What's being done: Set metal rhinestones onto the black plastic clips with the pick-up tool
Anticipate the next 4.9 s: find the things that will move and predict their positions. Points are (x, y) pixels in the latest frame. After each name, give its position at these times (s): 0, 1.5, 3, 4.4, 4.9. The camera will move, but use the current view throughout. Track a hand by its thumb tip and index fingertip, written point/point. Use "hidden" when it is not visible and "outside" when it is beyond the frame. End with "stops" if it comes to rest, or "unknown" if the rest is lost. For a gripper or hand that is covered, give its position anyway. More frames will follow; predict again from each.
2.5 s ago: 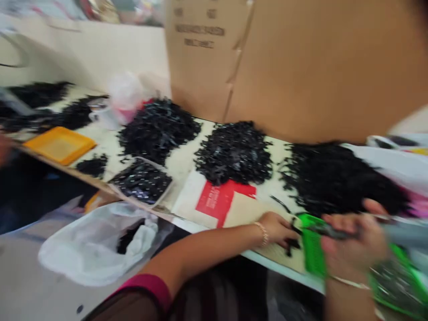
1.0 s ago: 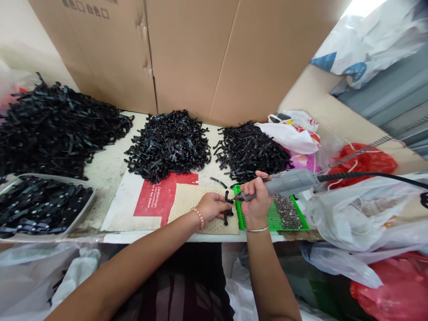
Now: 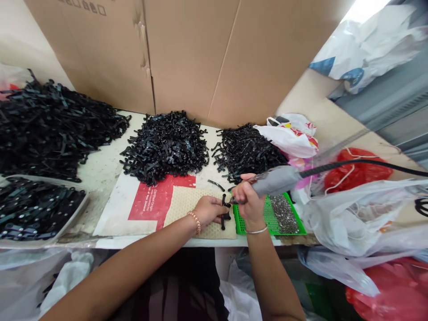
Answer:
grey corded electric tool: (270, 184) (281, 179) (280, 199) (306, 186) (284, 180)
right hand: (248, 182)/(247, 179) (262, 176)/(261, 175) (253, 194)/(253, 191) (273, 181)/(273, 178) (264, 176)/(264, 175)

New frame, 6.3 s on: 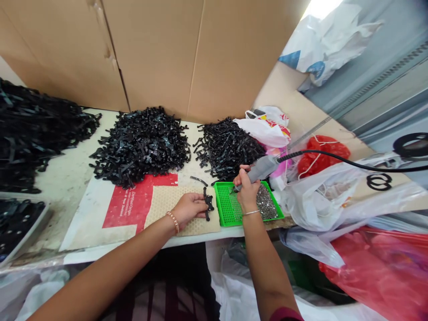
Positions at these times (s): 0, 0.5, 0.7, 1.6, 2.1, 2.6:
grey corded electric tool: (259, 170) (259, 170) (259, 170) (251, 177) stops
right hand: (241, 169)/(242, 168) (241, 169)/(242, 168) (241, 169)/(242, 168) (229, 175)/(229, 173) stops

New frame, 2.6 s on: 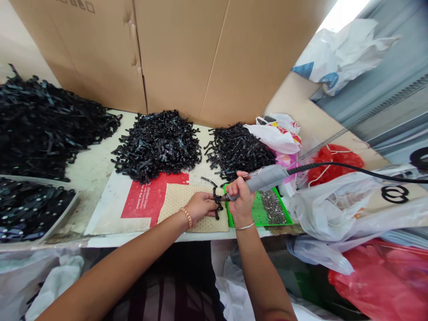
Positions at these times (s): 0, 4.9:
grey corded electric tool: (259, 180) (267, 163)
left hand: (220, 208)/(222, 202) (82, 168)/(90, 162)
right hand: (239, 178)/(239, 176) (223, 169)/(220, 169)

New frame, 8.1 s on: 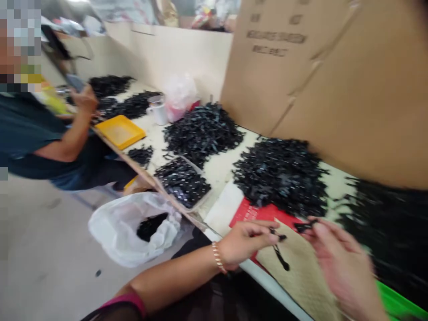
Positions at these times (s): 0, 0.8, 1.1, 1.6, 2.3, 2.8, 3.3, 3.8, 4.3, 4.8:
black plastic clip base: (274, 235) (300, 265) (307, 270) (319, 284) (300, 282) (290, 273) (302, 298) (298, 294) (298, 291) (296, 291)
curved black plastic strip: (281, 256) (312, 291) (314, 293) (326, 310) (300, 300) (292, 300) outside (299, 315) (300, 318) outside
forked black plastic clip piece: (304, 226) (307, 261) (325, 277) (320, 279) (302, 269) (312, 271) (307, 275) (305, 274) (305, 274) (301, 272)
left hand: (285, 240)/(279, 248) (309, 280)/(295, 267) (319, 291)/(297, 270) (325, 297)/(310, 285) (310, 295)/(300, 297) (306, 292)/(295, 290) (325, 310)/(309, 314) (320, 305)/(303, 303) (318, 304)/(303, 302) (317, 306)/(303, 306)
right hand: (314, 226)/(314, 221) (319, 275)/(315, 267) (335, 299)/(325, 279) (330, 293)/(317, 274) (320, 281)/(305, 274) (318, 281)/(313, 260) (313, 282)/(309, 262) (313, 282)/(309, 264) (311, 283)/(307, 263) (308, 283)/(305, 264)

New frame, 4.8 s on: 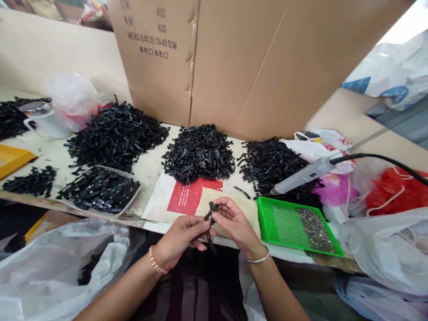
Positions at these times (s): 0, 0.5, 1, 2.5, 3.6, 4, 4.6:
grey corded electric tool: (306, 176) (306, 176) (306, 176) (285, 140) (332, 189) (329, 194) (329, 194)
black plastic clip base: (208, 225) (197, 225) (200, 230) (247, 216) stops
curved black plastic strip: (211, 242) (201, 238) (204, 242) (246, 225) stops
forked black plastic clip piece: (211, 211) (193, 218) (197, 222) (247, 207) stops
left hand: (214, 224)/(215, 231) (198, 222)/(191, 210) (204, 235)/(202, 231) (258, 214)/(247, 214) (260, 216)/(250, 215) stops
right hand: (214, 215)/(215, 205) (206, 224)/(209, 221) (207, 235)/(208, 233) (265, 146)/(287, 134) (296, 186)/(295, 180) (296, 189)/(295, 191) (295, 189)/(294, 190)

